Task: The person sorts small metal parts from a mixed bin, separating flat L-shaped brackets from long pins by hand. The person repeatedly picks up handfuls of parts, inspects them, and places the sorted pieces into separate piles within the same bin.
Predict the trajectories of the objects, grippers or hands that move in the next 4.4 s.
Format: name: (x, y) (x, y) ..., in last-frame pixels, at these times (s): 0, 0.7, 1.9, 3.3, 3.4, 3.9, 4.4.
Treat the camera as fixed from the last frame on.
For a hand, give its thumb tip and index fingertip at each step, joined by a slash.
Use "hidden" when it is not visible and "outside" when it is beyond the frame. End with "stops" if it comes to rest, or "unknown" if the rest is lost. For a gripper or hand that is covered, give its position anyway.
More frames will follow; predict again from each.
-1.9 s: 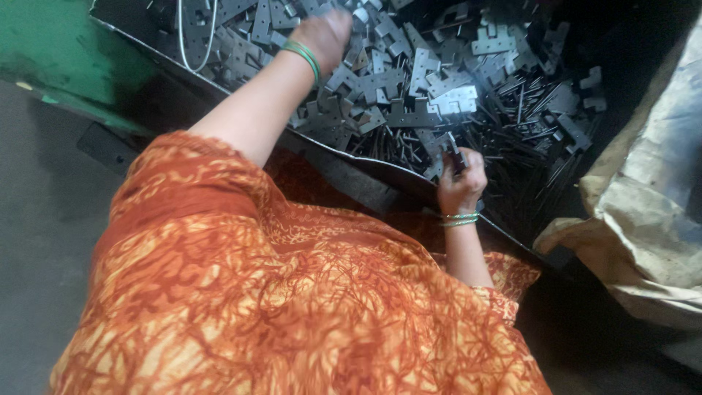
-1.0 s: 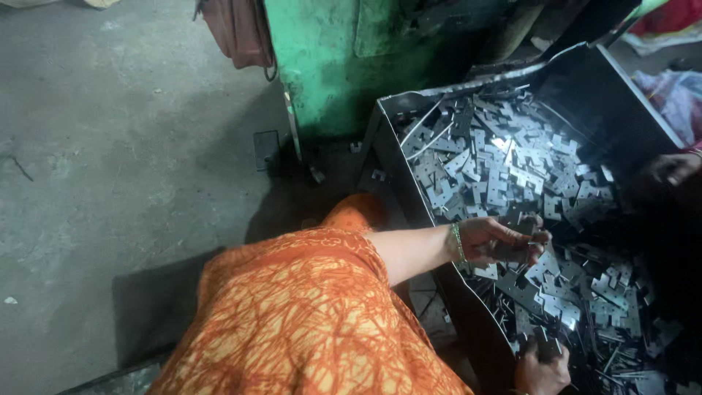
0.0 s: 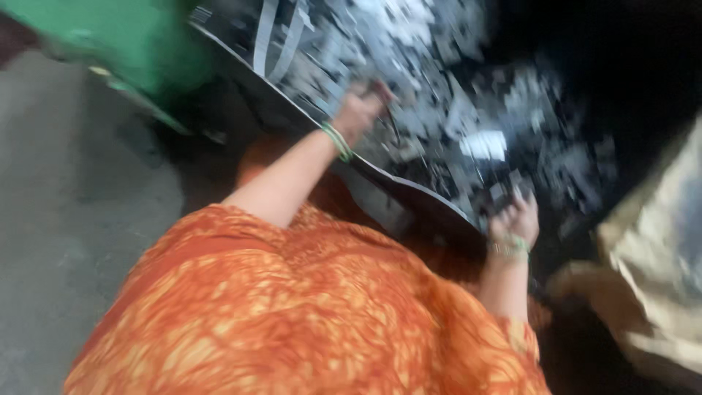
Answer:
notched metal hinge plate: (508, 193) (462, 145) outside outside outside hidden hidden
notched metal hinge plate: (373, 93) (446, 152) outside outside hidden hidden hidden
notched metal hinge plate: hidden hidden hidden (407, 53) (407, 63) (448, 100) (662, 94)
notched metal hinge plate: hidden hidden hidden hidden hidden (531, 95) (656, 114)
left hand: (380, 89)/(388, 91) (459, 124)/(473, 140) (376, 112)/(387, 102) (390, 34)/(403, 30) (393, 39)/(405, 38) (445, 88)/(456, 98) (441, 131)/(440, 101)
right hand: (510, 192)/(517, 183) (443, 175)/(451, 146) outside (533, 146)/(532, 125) (519, 157)/(516, 132) (505, 142)/(532, 113) (656, 150)/(685, 126)

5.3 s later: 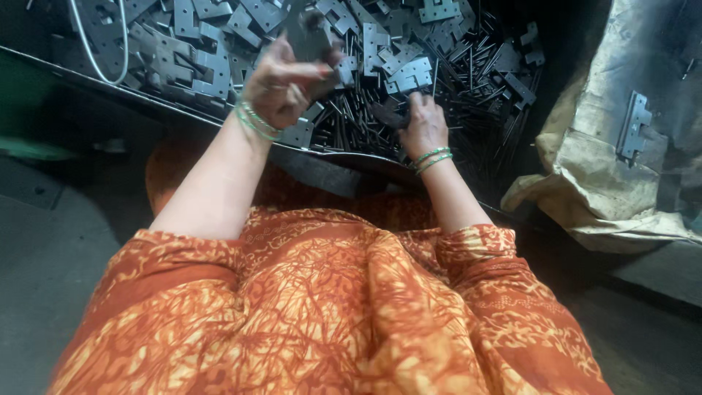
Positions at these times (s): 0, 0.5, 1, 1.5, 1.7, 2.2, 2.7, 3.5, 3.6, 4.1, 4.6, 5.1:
notched metal hinge plate: (310, 44) (367, 92) (342, 124) (671, 129) (638, 133) (591, 123) stops
notched metal hinge plate: (393, 113) (460, 122) (347, 127) (665, 136) (631, 141) (596, 136) (596, 136) (596, 136) (596, 136) hidden hidden hidden
notched metal hinge plate: hidden hidden hidden hidden hidden (190, 34) (285, 42) (308, 93) (316, 105) (686, 83) (634, 146) (634, 146)
notched metal hinge plate: hidden hidden hidden hidden hidden hidden (382, 57) (325, 87) (327, 111) (683, 93) (642, 155) (642, 155)
left hand: (327, 71)/(324, 29) (372, 111)/(366, 95) (350, 91)/(379, 106) (293, 66)/(280, 34) (283, 63)/(273, 12) (241, 50)/(228, 30) (350, 89)/(330, 54) (357, 73)/(370, 79) (382, 79)/(389, 89) (322, 94)/(318, 79) (332, 80)/(340, 67) (311, 85)/(316, 49)
right hand: (409, 127)/(416, 103) (486, 123)/(498, 116) (377, 136)/(378, 105) (637, 138)/(674, 120) (632, 166)/(661, 141) (319, 110)/(311, 66) (450, 67)/(460, 57) (392, 117)/(397, 92) (371, 127)/(376, 96) (657, 108)/(690, 89) (524, 77)/(525, 61) (402, 96)/(423, 68)

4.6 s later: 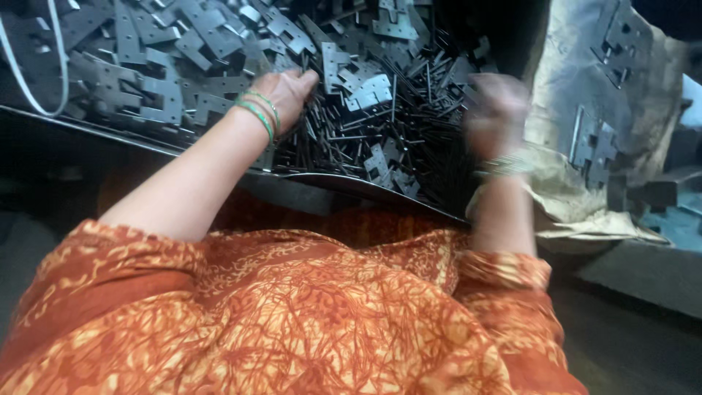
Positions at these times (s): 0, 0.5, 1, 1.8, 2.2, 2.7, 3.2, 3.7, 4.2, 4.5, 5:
shiny metal hinge plate: (369, 92) (367, 92) (382, 108) (395, 159) (390, 160) (393, 142) (347, 151) (574, 115) (580, 148) stops
notched metal hinge plate: hidden hidden hidden (207, 49) (241, 81) (271, 109) (319, 137) (575, 112) (575, 160) stops
notched metal hinge plate: hidden hidden hidden hidden hidden hidden hidden hidden (281, 94) (324, 92) (297, 84)
notched metal hinge plate: hidden hidden hidden hidden hidden hidden hidden (350, 123) (363, 128) (386, 145) (417, 142)
left hand: (300, 99)/(308, 85) (279, 106)/(283, 69) (317, 107)/(321, 105) (267, 84)/(267, 72) (309, 133)/(295, 116) (300, 95)/(309, 86) (357, 132)/(357, 125) (210, 104)/(189, 68) (279, 79)/(290, 73) (318, 101)/(320, 85) (313, 94)/(316, 95)
right hand: (483, 99)/(483, 84) (369, 114)/(389, 87) (418, 106)/(425, 83) (396, 156)/(406, 152) (393, 158)/(400, 155) (399, 162)/(403, 137) (362, 157)/(366, 128) (578, 148)/(600, 117) (372, 145)/(386, 125) (381, 145)/(385, 137) (427, 138)/(432, 127)

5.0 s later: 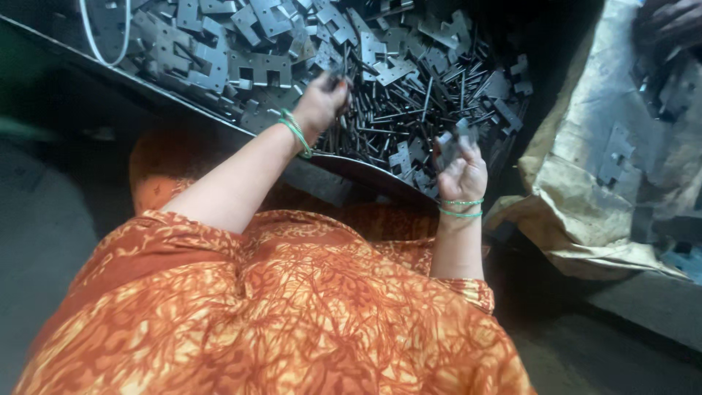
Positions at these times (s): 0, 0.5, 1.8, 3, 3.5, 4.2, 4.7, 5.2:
notched metal hinge plate: (332, 80) (412, 120) (660, 173) hidden hidden hidden hidden hidden
notched metal hinge plate: (453, 143) (432, 147) (666, 180) hidden hidden hidden hidden hidden
notched metal hinge plate: hidden hidden (370, 128) (392, 120) (655, 103) (646, 143) hidden hidden
notched metal hinge plate: hidden hidden (419, 158) (401, 136) (653, 110) (657, 153) hidden hidden
notched metal hinge plate: hidden hidden hidden hidden hidden (383, 128) (312, 94) (359, 115)
left hand: (350, 90)/(353, 91) (427, 127)/(426, 124) (375, 148)/(352, 129) (379, 120)/(376, 130) (323, 141)/(300, 122) (363, 116)/(353, 107) (193, 41)/(275, 34) (364, 127)/(358, 114)
right hand: (464, 139)/(470, 128) (431, 149)/(441, 115) (411, 166)/(421, 155) (394, 155)/(400, 115) (625, 142)/(655, 105) (444, 170)/(436, 166) (411, 144)/(398, 129) (464, 161)/(465, 149)

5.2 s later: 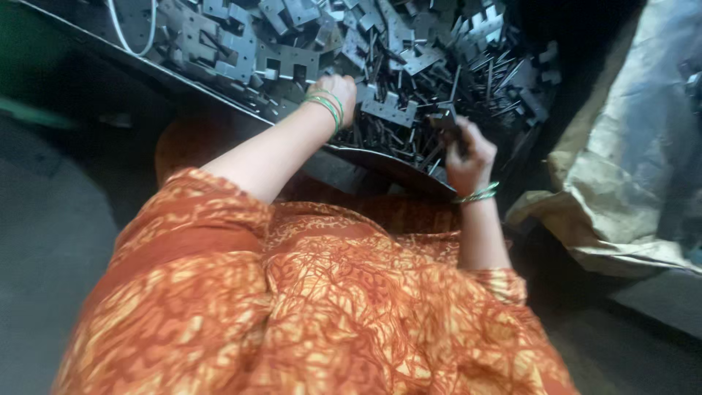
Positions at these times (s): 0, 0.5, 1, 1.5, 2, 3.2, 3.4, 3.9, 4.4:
notched metal hinge plate: (329, 77) (348, 62) (334, 135) (604, 93) (663, 139) (663, 139) (663, 139) hidden hidden
notched metal hinge plate: (448, 127) (485, 137) (345, 154) (610, 108) (673, 154) (673, 154) (673, 154) hidden hidden
notched metal hinge plate: hidden hidden hidden hidden (293, 10) (302, 37) (312, 69) (406, 126) (692, 101)
notched metal hinge plate: hidden hidden hidden hidden hidden (479, 122) (465, 117) (420, 148) (687, 109)
left hand: (349, 103)/(344, 89) (363, 79)/(359, 84) (366, 105)/(381, 115) (284, 66)/(289, 41) (308, 16)/(310, 12) (307, 20)/(312, 22) (334, 55)/(340, 38) (430, 120)/(429, 112) (308, 104)/(282, 68)
right hand: (450, 134)/(450, 120) (481, 143)/(489, 126) (358, 160)/(367, 120) (605, 131)/(624, 111) (478, 105)/(489, 78) (483, 119)/(483, 110) (463, 133)/(456, 123) (432, 149)/(442, 114) (656, 142)/(698, 105)

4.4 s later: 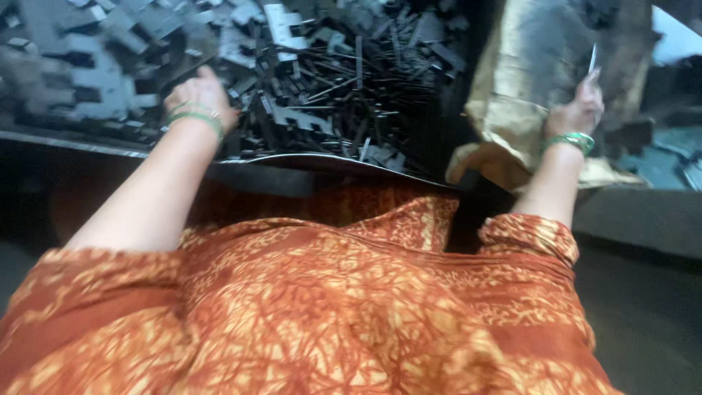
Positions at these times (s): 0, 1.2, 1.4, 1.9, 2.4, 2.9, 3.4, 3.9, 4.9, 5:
notched metal hinge plate: (592, 60) (544, 142) (544, 142) hidden hidden hidden hidden hidden hidden hidden
notched metal hinge plate: (590, 68) (556, 151) (556, 151) hidden hidden hidden hidden hidden hidden hidden
notched metal hinge plate: hidden (108, 77) (194, 75) (118, 45) (166, 173) (606, 47) (503, 155) (503, 155) hidden hidden
notched metal hinge plate: hidden (273, 42) (274, 58) (310, 81) (175, 178) (603, 57) (516, 165) (516, 165) hidden hidden
notched metal hinge plate: hidden hidden hidden hidden hidden hidden (224, 81) (182, 64) (218, 73) (174, 85)
left hand: (237, 115)/(201, 82) (103, 8)/(131, 33) (257, 84)/(259, 61) (223, 30)/(234, 29) (304, 98)/(316, 97) (215, 143)/(216, 121) (227, 93)/(216, 82) (135, 30)/(169, 36) (243, 77)/(247, 79) (197, 81)/(205, 76)
right hand: (578, 104)/(606, 64) (311, 77)/(323, 54) (319, 85)/(332, 68) (398, 72)/(396, 57) (319, 138)/(316, 106) (590, 86)/(616, 49) (301, 122)/(275, 76) (291, 112)/(286, 97) (281, 163)/(266, 126) (270, 162)/(265, 120)

